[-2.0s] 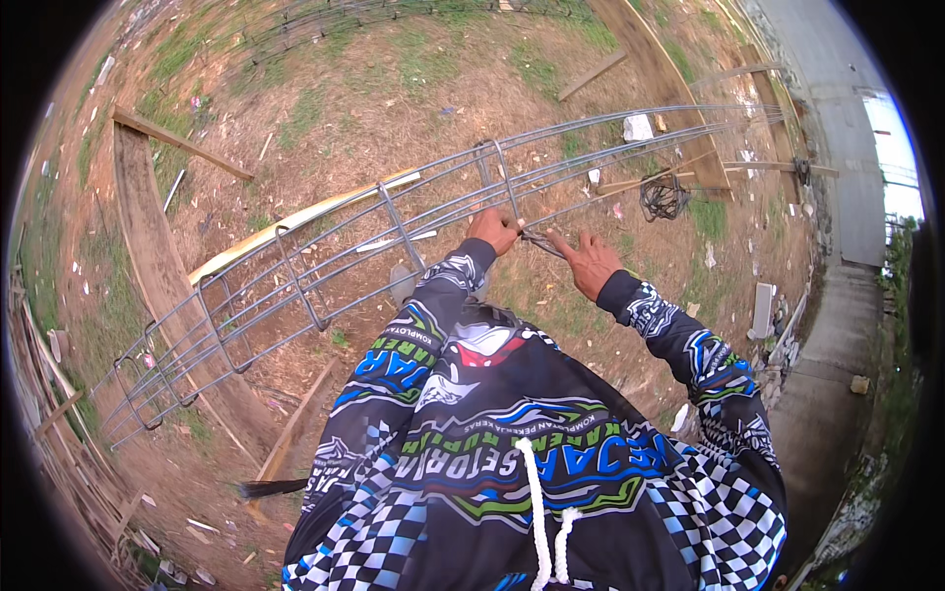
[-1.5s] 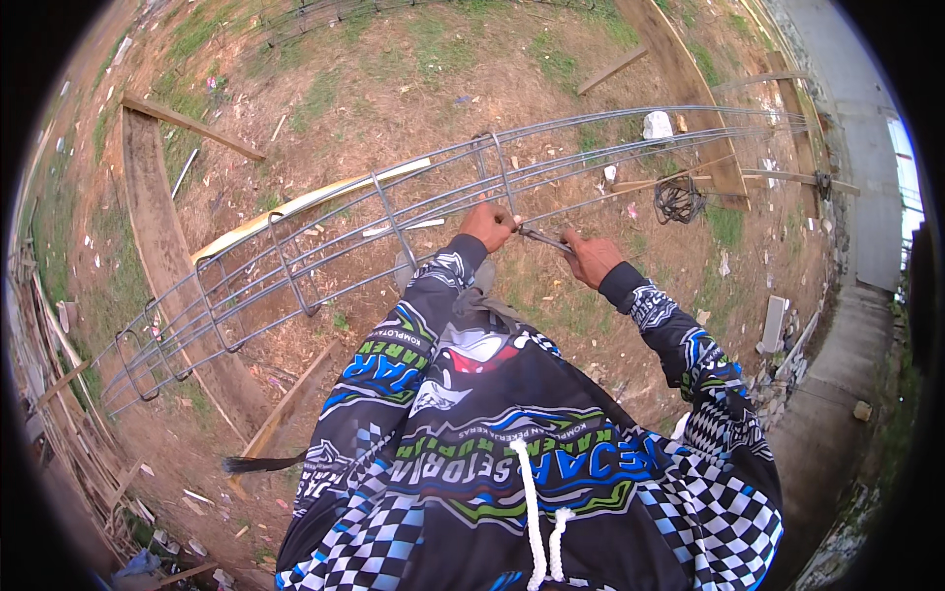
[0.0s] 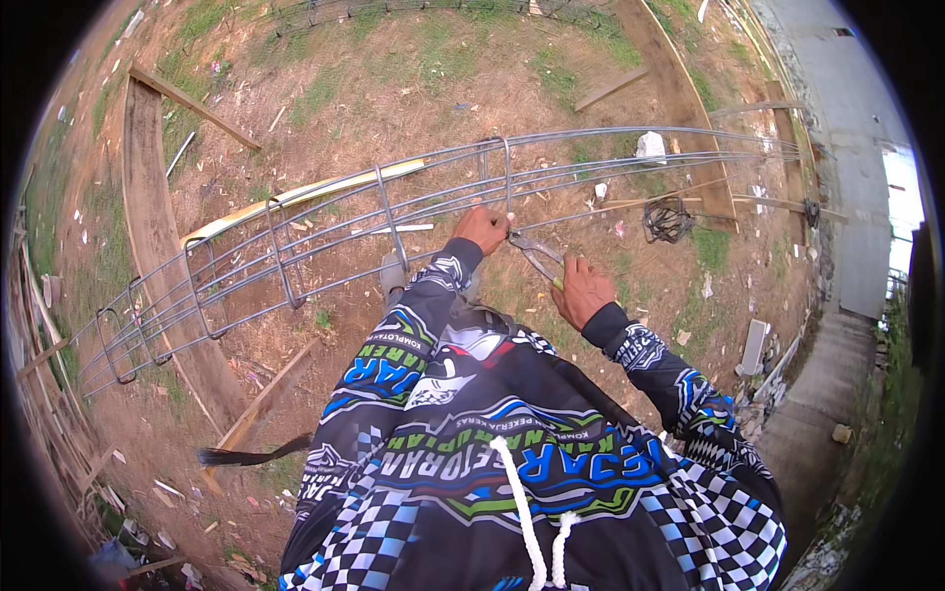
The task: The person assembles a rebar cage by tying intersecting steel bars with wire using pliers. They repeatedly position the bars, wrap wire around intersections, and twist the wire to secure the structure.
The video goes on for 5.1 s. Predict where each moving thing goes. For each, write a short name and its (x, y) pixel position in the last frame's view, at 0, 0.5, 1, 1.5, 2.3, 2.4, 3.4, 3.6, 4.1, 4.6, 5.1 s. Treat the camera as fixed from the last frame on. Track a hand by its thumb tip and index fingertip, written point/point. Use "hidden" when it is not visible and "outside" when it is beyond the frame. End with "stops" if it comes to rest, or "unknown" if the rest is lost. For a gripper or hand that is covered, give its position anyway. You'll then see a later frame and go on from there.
pliers with yellow-green handles: (542, 260) (538, 256) (536, 295) (526, 285) (542, 293) (536, 289) (654, 276) (691, 266) (584, 138) (606, 174) (606, 174)
long steel rebar cage: (402, 211) (402, 211) (407, 203) (407, 203) (407, 203) (407, 203) (381, 201) (374, 203) (423, 182) (433, 185) (409, 183)
left hand: (511, 220)/(498, 230) (509, 216)/(495, 228) (522, 269)/(527, 279) (522, 233)/(529, 250) (533, 247)/(534, 267) (531, 245)/(533, 265) (503, 147)/(496, 122) (484, 152)/(477, 129) (479, 148)/(466, 125) (484, 156)/(472, 129) (436, 209)/(412, 199)
right hand: (553, 290)/(568, 256) (549, 281)/(566, 254) (525, 315)/(531, 310) (522, 322)/(528, 308) (533, 327)/(521, 325) (531, 331)/(521, 325) (631, 301)/(636, 286) (658, 280)/(674, 255) (576, 160)/(583, 151) (632, 211)/(632, 210) (705, 188)/(703, 196)

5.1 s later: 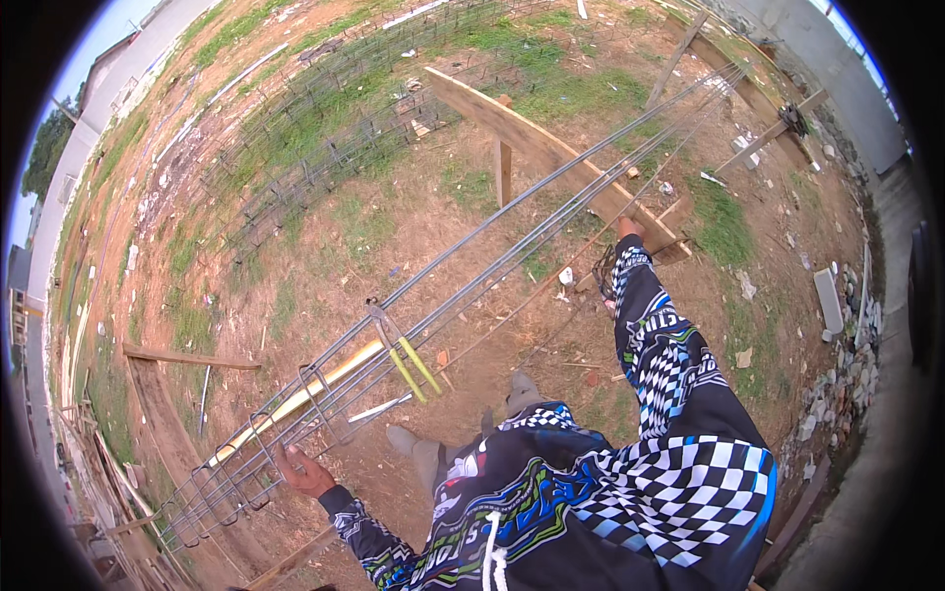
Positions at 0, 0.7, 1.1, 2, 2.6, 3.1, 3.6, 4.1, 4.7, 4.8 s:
long steel rebar cage: (332, 396) (332, 396) (332, 396) (342, 397) (364, 394) (365, 392) (357, 412) stops
left hand: (291, 445)/(278, 441) (434, 359)/(423, 343) (278, 516)/(284, 505) (301, 385)/(295, 362) (322, 378)/(329, 355) (336, 367)/(342, 353) (314, 379)/(320, 368) stops
right hand: (628, 216)/(636, 224) (469, 395)/(462, 392) (385, 484)/(397, 488) (367, 449)/(368, 421) (375, 440)/(366, 421) (389, 429)/(388, 415) (365, 450)/(363, 435) (365, 451)/(365, 436) (343, 366)/(337, 361) (344, 369)/(335, 362)

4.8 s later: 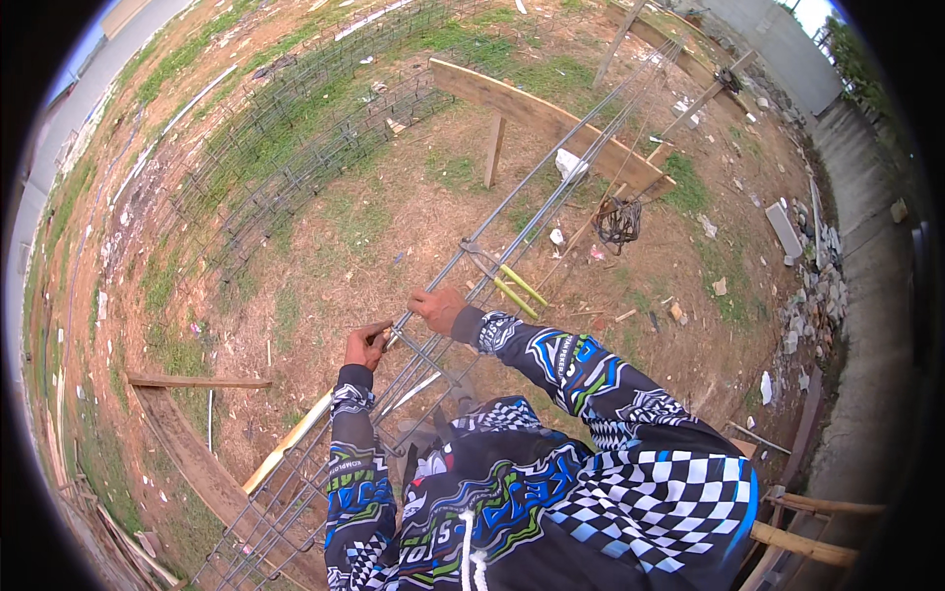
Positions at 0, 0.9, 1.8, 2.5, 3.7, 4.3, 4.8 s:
pliers with yellow-green handles: (502, 276) (502, 276) (502, 276) (502, 276) (573, 367) (597, 353) (657, 236)
long steel rebar cage: (406, 377) (412, 365) (437, 343) (402, 363) (348, 237) (365, 314) (398, 363)
left hand: (386, 335)/(389, 323) (387, 337)/(390, 326) (371, 356)/(375, 346) (371, 329)/(368, 327) (307, 313)/(305, 315) (337, 322)/(333, 325) (372, 323)/(368, 327)
right hand: (426, 314)/(415, 308) (496, 216)/(503, 214) (603, 133)/(611, 129) (589, 507)/(590, 508) (556, 377)/(559, 382) (572, 368)/(576, 369) (631, 277)/(637, 275)

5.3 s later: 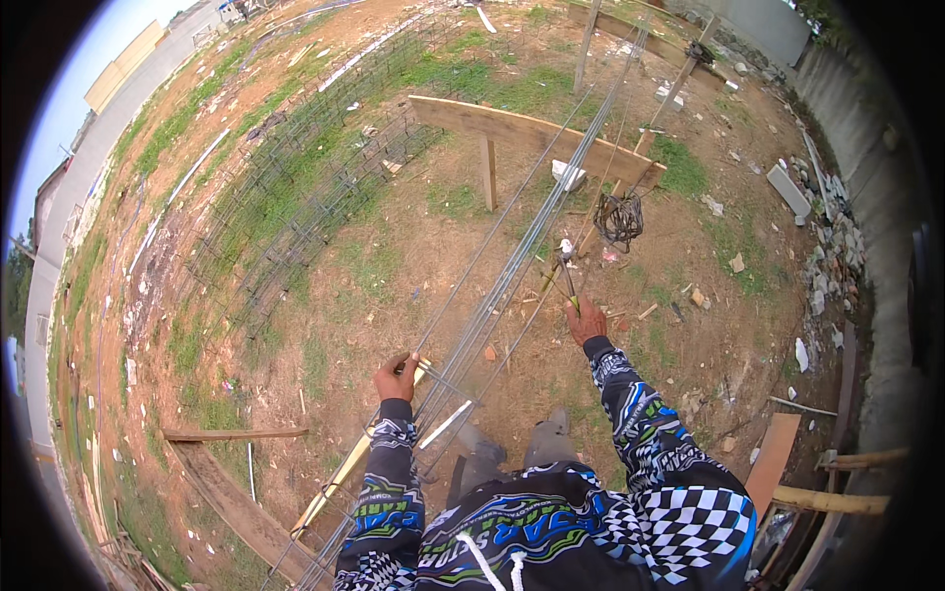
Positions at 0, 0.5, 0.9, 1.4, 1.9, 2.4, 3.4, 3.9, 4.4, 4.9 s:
long steel rebar cage: (436, 406) (439, 389) (434, 394) (424, 408) (415, 421) (422, 414) (424, 403) (426, 401) (442, 410) (429, 409)
right hand: (572, 303)/(581, 301) (563, 294)/(567, 283) (573, 289)/(579, 284) (482, 387)/(475, 379) (452, 388)/(449, 378) (443, 385)/(443, 378) (433, 334)/(430, 330) (422, 342)/(428, 334) (442, 370)/(441, 365) (431, 351)/(430, 344)

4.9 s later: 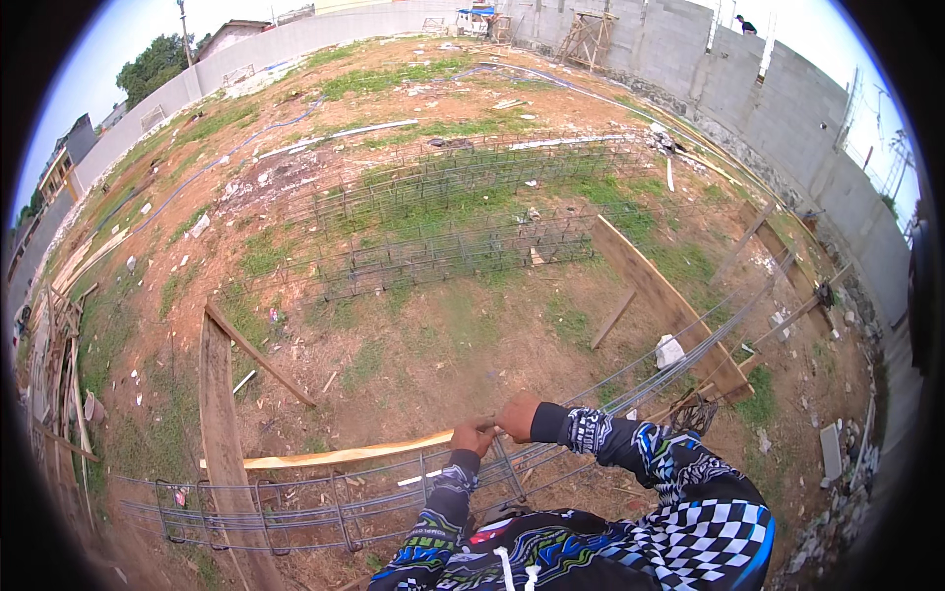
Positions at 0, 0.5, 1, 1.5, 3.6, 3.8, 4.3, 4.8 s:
pliers with yellow-green handles: (632, 435) (632, 435) (632, 435) hidden (510, 382) (509, 379) (499, 367) (481, 358)
long steel rebar cage: (484, 476) (482, 475) (490, 474) (503, 465) (487, 471) stops
left hand: (500, 430)/(494, 424) (499, 422)/(477, 416) (495, 419)/(487, 421) (482, 416)/(481, 421) (452, 387)/(461, 385) (485, 370)/(481, 362) (511, 347)/(505, 348) (504, 350)/(481, 348)
right hand: (510, 432)/(512, 426) (478, 404)/(478, 392) (519, 438)/(523, 441) (607, 403)/(619, 399) (512, 366)/(496, 382) (506, 371)/(493, 387) (469, 395)/(494, 363) (464, 384)/(465, 371)

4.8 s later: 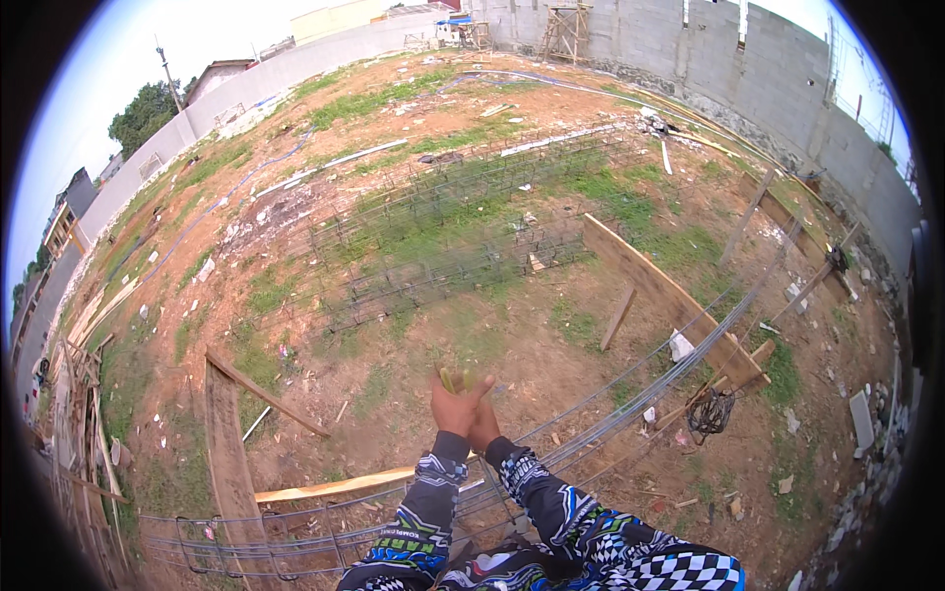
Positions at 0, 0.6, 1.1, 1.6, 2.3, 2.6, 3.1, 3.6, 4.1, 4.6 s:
pliers with yellow-green handles: (455, 387) (492, 428) (464, 412) (493, 436) (465, 403) (462, 381) (461, 397) (460, 398) (441, 404) (483, 386)
left hand: (481, 375)/(459, 374) (512, 413)/(503, 421) (479, 391)/(473, 401) (532, 434)/(493, 418) (483, 387)/(472, 397) (484, 368)/(458, 367) (468, 377)/(467, 378) (455, 368)/(469, 355) (452, 368)/(426, 358) (510, 372)/(496, 379)
right hand: (447, 411)/(449, 397) (469, 430)/(480, 418) (450, 438)/(452, 426) (462, 454)/(471, 448) (451, 435)/(450, 426) (448, 412)/(459, 408) (437, 427)/(443, 420) (440, 420)/(453, 412) (436, 426)/(456, 418) (467, 403)/(480, 398)

